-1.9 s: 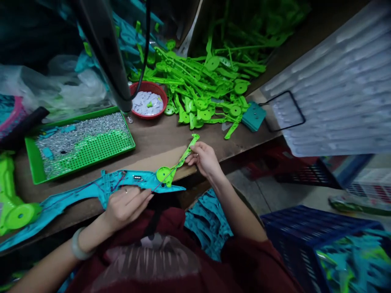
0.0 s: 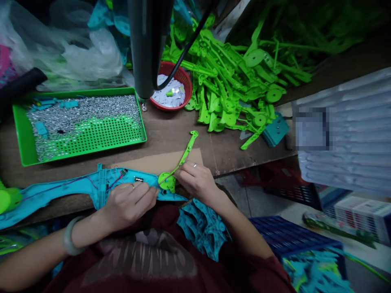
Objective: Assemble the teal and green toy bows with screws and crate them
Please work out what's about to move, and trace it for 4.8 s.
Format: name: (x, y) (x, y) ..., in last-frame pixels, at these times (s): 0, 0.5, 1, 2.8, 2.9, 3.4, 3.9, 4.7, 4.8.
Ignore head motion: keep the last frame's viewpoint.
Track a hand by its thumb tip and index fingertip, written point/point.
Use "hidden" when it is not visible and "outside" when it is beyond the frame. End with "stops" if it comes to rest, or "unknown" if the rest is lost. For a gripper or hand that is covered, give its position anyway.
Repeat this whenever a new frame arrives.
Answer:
green bow limb half with wire: (183, 160) (181, 161) (184, 157) (180, 164) (179, 164) (179, 160) (171, 169) stops
teal toy bow body: (97, 184) (97, 184) (97, 184) (97, 184) (97, 184) (78, 190) (93, 186) (84, 193) (83, 197)
left hand: (155, 191)/(153, 194) (159, 204)/(159, 207) (157, 205)/(150, 216) (138, 180)/(136, 185) unknown
right hand: (176, 174)/(177, 177) (174, 176)/(174, 178) (171, 175)/(174, 178) (158, 196)/(147, 185) (157, 196)/(147, 184) (154, 198)/(149, 190) (167, 79)/(162, 84) (137, 89)/(134, 87) (138, 90)/(134, 84)

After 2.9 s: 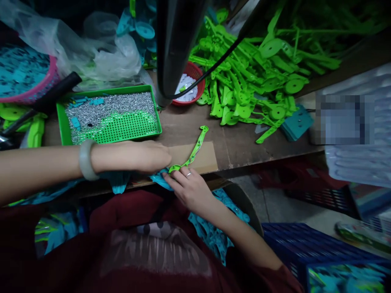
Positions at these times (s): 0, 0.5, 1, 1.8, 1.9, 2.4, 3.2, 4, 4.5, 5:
green bow limb half with wire: (192, 157) (191, 153) (184, 162) (184, 162) (184, 162) (184, 162) (191, 154) stops
clear curved plastic blade insert: hidden hidden hidden hidden hidden (183, 112) (311, 171) (189, 192) (185, 193) (183, 187)
teal toy bow body: (119, 179) (106, 171) (117, 173) (113, 173) (112, 175) (114, 175) (118, 173) stops
right hand: (172, 185)/(162, 173) (169, 186)/(164, 179) (183, 74)/(178, 79) (154, 86)/(150, 84) (155, 86)/(151, 81) (195, 120)/(188, 119) (251, 161)/(247, 153) (196, 186)/(190, 179) (193, 187)/(187, 181) (192, 187)/(188, 182)

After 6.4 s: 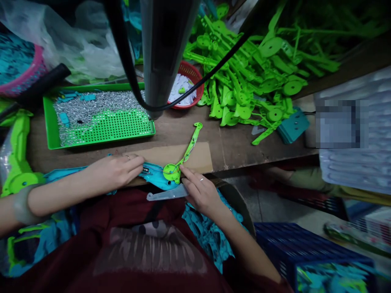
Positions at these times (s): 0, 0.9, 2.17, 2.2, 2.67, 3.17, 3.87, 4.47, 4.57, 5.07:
green bow limb half with wire: (185, 157) (184, 156) (183, 154) (184, 154) (187, 147) (185, 153) (184, 153) stops
clear curved plastic blade insert: (169, 195) (215, 132) (220, 132) (220, 132) (220, 132) (220, 132) (220, 132) (220, 132) (220, 132) (214, 126)
right hand: (185, 187)/(178, 182) (209, 155)/(217, 142) (178, 167)/(180, 168) (177, 166)/(180, 168) (175, 168)/(175, 170) (163, 181)/(164, 182) (158, 177)/(160, 178) (160, 184)/(154, 176) (164, 184)/(158, 178) (224, 136)/(221, 130)

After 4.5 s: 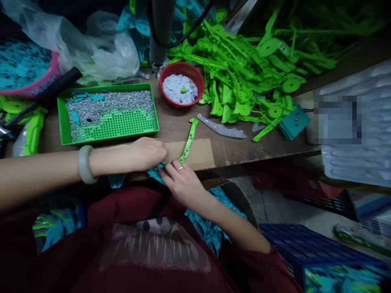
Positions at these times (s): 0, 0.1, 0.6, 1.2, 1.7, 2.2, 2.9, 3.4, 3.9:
clear curved plastic blade insert: (221, 129) (221, 129) (214, 123) (224, 137) (191, 147) (188, 159) (248, 137) (194, 150) (187, 157)
left hand: (159, 157)/(156, 159) (158, 157)/(157, 157) (180, 190)/(182, 175) (189, 188)/(187, 165) (189, 188)/(186, 164) (187, 188)/(184, 166) (184, 185)/(182, 164) (181, 185)/(180, 166) (179, 183)/(184, 168)
right hand: (164, 177)/(158, 170) (168, 178)/(162, 172) (224, 132)/(222, 127) (209, 149)/(208, 146) (192, 155)/(186, 150) (193, 163)/(184, 148) (229, 140)/(223, 139) (187, 151)/(189, 152) (189, 142)/(188, 127)

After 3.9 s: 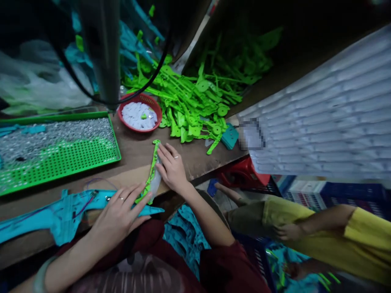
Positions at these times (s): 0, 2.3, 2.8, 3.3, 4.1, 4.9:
clear curved plastic blade insert: (156, 179) (156, 169) stops
green bow limb cover: hidden hidden hidden (215, 103) (122, 214) (163, 178)
green bow limb half: hidden (157, 142) (157, 142) (157, 142) (167, 133) hidden
right hand: (155, 165)/(153, 151) (202, 67)/(207, 66) (202, 82)/(206, 79) (280, 92)/(259, 91) (187, 121)/(177, 118) (165, 197)/(151, 181)

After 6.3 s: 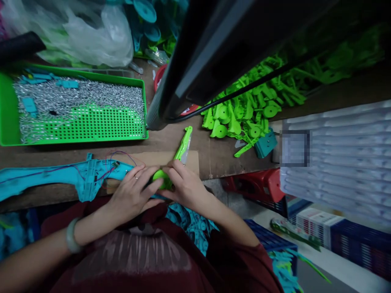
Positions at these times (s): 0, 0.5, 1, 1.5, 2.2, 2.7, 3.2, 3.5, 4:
green bow limb half with wire: (175, 160) (176, 166) (182, 169) (185, 166) (177, 166) (168, 169) (164, 165) (165, 168) (166, 164)
clear curved plastic blade insert: (185, 153) (183, 165) (185, 171) (190, 167) (184, 164) (175, 168) (173, 166) (171, 165) (169, 164)
green bow limb cover: (173, 161) (175, 165) (182, 169) (187, 165) (176, 166) (167, 169) (163, 166) (165, 167) (166, 162)
grey hanging electric screwdriver: (205, 65) (205, 65) (205, 65) (205, 65) (205, 65) outside (194, 81) (194, 84) (329, 92)
left hand: (162, 195)/(161, 181) (158, 197)/(159, 187) (187, 173)/(180, 166) (193, 179)/(177, 166) (174, 181)/(175, 166) (125, 141)/(133, 129) (152, 206)/(163, 195) (154, 195)/(167, 180) (152, 196)/(164, 180)
right hand: (155, 192)/(159, 177) (191, 139)/(184, 139) (202, 146)/(194, 147) (211, 125)/(206, 135) (195, 149)/(202, 138) (114, 42)/outside (123, 92)/(127, 70) (126, 94)/(135, 77) (216, 78)/(217, 61)

